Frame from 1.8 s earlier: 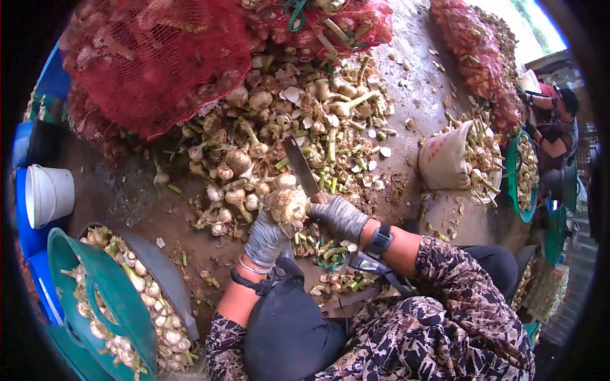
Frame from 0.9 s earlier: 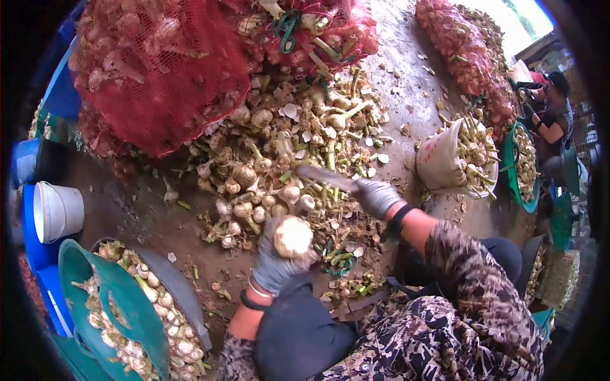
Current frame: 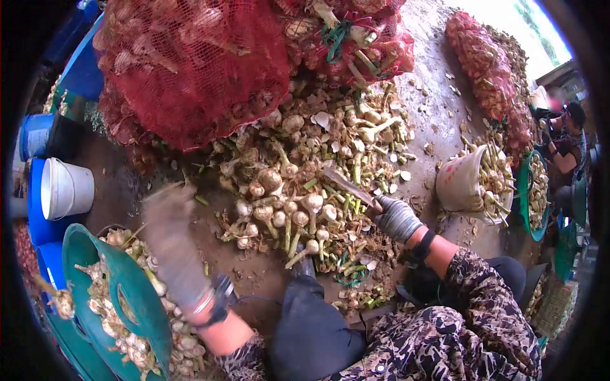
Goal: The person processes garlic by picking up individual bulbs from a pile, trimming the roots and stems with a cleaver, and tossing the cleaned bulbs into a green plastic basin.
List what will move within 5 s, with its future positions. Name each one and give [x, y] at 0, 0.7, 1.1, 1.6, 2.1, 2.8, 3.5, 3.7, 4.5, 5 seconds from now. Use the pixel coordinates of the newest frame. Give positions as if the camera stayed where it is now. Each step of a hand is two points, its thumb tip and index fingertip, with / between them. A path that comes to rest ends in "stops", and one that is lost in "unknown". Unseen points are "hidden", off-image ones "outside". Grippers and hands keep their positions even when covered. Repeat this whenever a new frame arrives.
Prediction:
steel cleaver: [349, 187] [315, 207] [333, 202] [341, 175] [300, 248] [343, 187] [358, 174] [351, 179] [312, 178] [310, 206]
large garlic bulb: [270, 179] [281, 214] [310, 245] [314, 216] [306, 218] [301, 230] hidden hidden hidden hidden
garlic bulb: hidden hidden hidden hidden hidden hidden hidden [308, 167] [309, 239] [301, 226]
left hand: [180, 238]/[162, 190] [286, 211]/[283, 201] [314, 236]/[313, 219] [315, 246]/[310, 202] [303, 242]/[299, 215] [292, 238]/[303, 216] [327, 185]/[329, 176] [321, 180]/[321, 169] [322, 240]/[316, 205] [305, 238]/[304, 210]
right hand: [372, 212]/[374, 205] [344, 225]/[346, 210] [359, 220]/[360, 208] [339, 204]/[337, 218] [352, 243]/[350, 233] [376, 206]/[380, 198] [375, 200]/[379, 190] [370, 203]/[376, 192] [321, 215]/[326, 210] [335, 231]/[337, 220]

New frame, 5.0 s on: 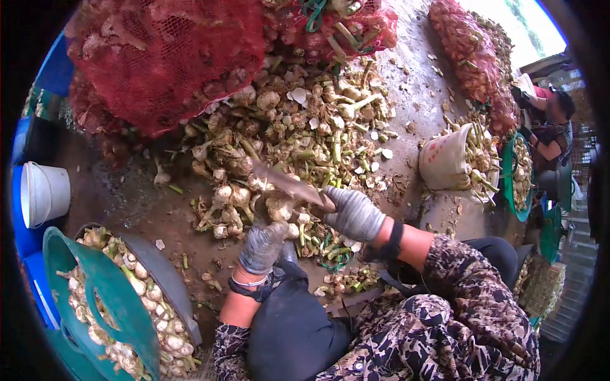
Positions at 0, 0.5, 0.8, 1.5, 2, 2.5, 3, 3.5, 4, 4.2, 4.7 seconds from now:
steel cleaver: [289, 186] [285, 237] [342, 171] [294, 188] [260, 233] [302, 190] [276, 182] [308, 181] [307, 181] [303, 188] [253, 229]
garlic bulb: [279, 208] [287, 211] [221, 246] hidden hidden hidden hidden hidden hidden hidden hidden
garlic bulb: [223, 194] [223, 194] [223, 194] [223, 191] [258, 206] [278, 225] [287, 217] [257, 225] hidden hidden hidden
garlic bulb: hidden hidden hidden hidden [222, 200] [222, 200] [222, 200] [222, 200] [222, 200] [220, 200] [251, 204]
left hand: [285, 221]/[282, 191] [292, 232]/[295, 214] [231, 257]/[218, 224] [235, 187]/[210, 186] [260, 219]/[251, 197] [299, 236]/[285, 209] [291, 217]/[289, 192] [249, 220]/[250, 204] [219, 200]/[211, 187] [227, 205]/[216, 196] [252, 220]/[248, 201]
right hand: [317, 212]/[318, 200] [336, 224]/[330, 217] [363, 185]/[367, 182] [325, 205]/[327, 194] [314, 222]/[310, 213] [334, 203]/[335, 197] [294, 225]/[291, 189] [339, 200]/[345, 192] [333, 205]/[341, 196] [329, 208]/[336, 198] [307, 225]/[303, 217]

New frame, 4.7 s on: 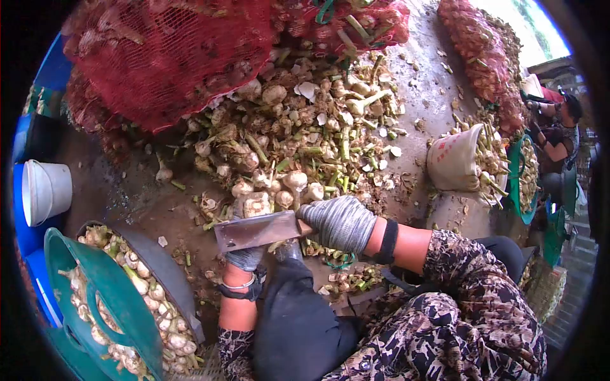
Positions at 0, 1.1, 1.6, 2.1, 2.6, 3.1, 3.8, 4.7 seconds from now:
steel cleaver: [258, 231] [294, 161] [329, 169] [304, 187] [261, 225] [270, 247] [287, 169] [325, 179]
garlic bulb: [256, 205] [285, 215] [190, 268] hidden hidden hidden hidden hidden
garlic bulb: [242, 189] [242, 189] [242, 189] [243, 187] [257, 198] [278, 211] [296, 223] [217, 257]
left hand: [257, 220]/[253, 199] [275, 204]/[286, 189] [189, 258]/[183, 229] [253, 190]/[230, 181] [261, 213]/[255, 199] [281, 233]/[269, 214] [319, 238]/[287, 195] [197, 252]/[188, 233]
right hand: [315, 227]/[310, 218] [296, 221]/[296, 195] [345, 198]/[348, 189] [330, 212]/[337, 200] [316, 222]/[311, 210] [327, 236]/[325, 228] [308, 213]/[305, 205] [351, 197]/[357, 192]

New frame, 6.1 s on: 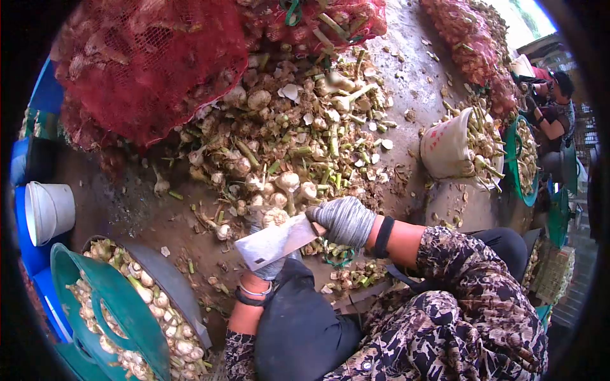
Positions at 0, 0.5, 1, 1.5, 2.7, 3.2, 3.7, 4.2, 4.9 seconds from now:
steel cleaver: [276, 241] [280, 157] [273, 205] [295, 190] [302, 153] [266, 247] [264, 250] [320, 174] [281, 220]
garlic bulb: [275, 218] [284, 210] [270, 222] [85, 337] hidden hidden hidden hidden hidden
garlic bulb: hidden hidden hidden hidden [278, 210] [275, 214] [271, 218] [118, 279] hidden
left hand: [290, 237]/[279, 215] [293, 214]/[265, 188] [279, 219]/[279, 209] [208, 218]/[196, 200] [291, 230]/[272, 197] [279, 243]/[273, 223] [284, 244]/[280, 223] [142, 306]/[122, 258] [238, 230]/[228, 216]
right hand: [322, 224]/[316, 217] [283, 210]/[285, 194] [315, 221]/[315, 204] [324, 212]/[328, 201] [294, 198]/[296, 203] [322, 232]/[315, 223] [319, 238]/[311, 226] [346, 191]/[353, 184] [318, 226]/[320, 217]

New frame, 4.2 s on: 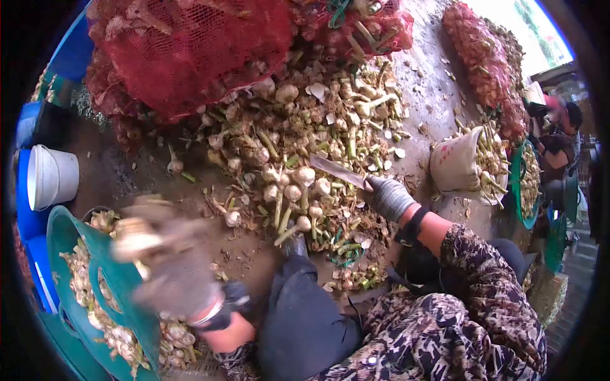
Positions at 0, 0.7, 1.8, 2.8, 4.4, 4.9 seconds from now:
steel cleaver: [338, 171] [297, 210] [286, 239] [285, 216] [301, 201] [322, 186]
garlic bulb: [233, 218] [242, 213] [289, 214] [289, 199] hidden hidden
garlic bulb: [271, 174] [271, 174] [271, 174] [271, 174] [256, 197] [291, 220]
left hand: [156, 271]/[142, 217] [248, 218]/[240, 203] [299, 236]/[291, 216] [301, 221]/[300, 206] [265, 201]/[261, 195] [302, 219]/[300, 205]
right hand: [361, 190]/[368, 184] [333, 220]/[335, 211] [333, 224]/[328, 219] [334, 223]/[335, 207] [337, 217]/[338, 207] [329, 204]/[330, 188]

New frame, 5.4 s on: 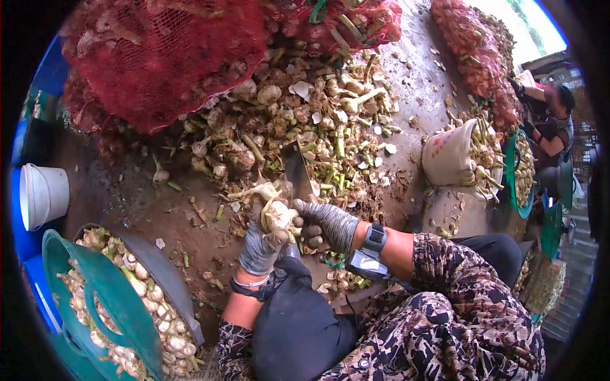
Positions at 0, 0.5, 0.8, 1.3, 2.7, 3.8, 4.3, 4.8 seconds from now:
steel cleaver: [297, 172] [278, 202] [269, 240] [281, 243] [271, 225] [273, 213] [277, 248] [304, 186]
garlic bulb: hidden hidden hidden hidden [254, 216] [273, 226] [282, 220] [212, 211]
left hand: [283, 230]/[273, 187] [284, 222]/[276, 200] [284, 237]/[277, 216] [290, 241]/[280, 216] [265, 208]/[267, 204] [288, 231]/[279, 206] [288, 247]/[285, 228] [218, 234]/[214, 201]
right hand: [296, 197]/[301, 219] [322, 218]/[319, 205] [329, 232]/[322, 223] [326, 226]/[322, 219] [318, 226]/[318, 214] [320, 223]/[316, 209] [330, 233]/[325, 225] [343, 195]/[345, 187]

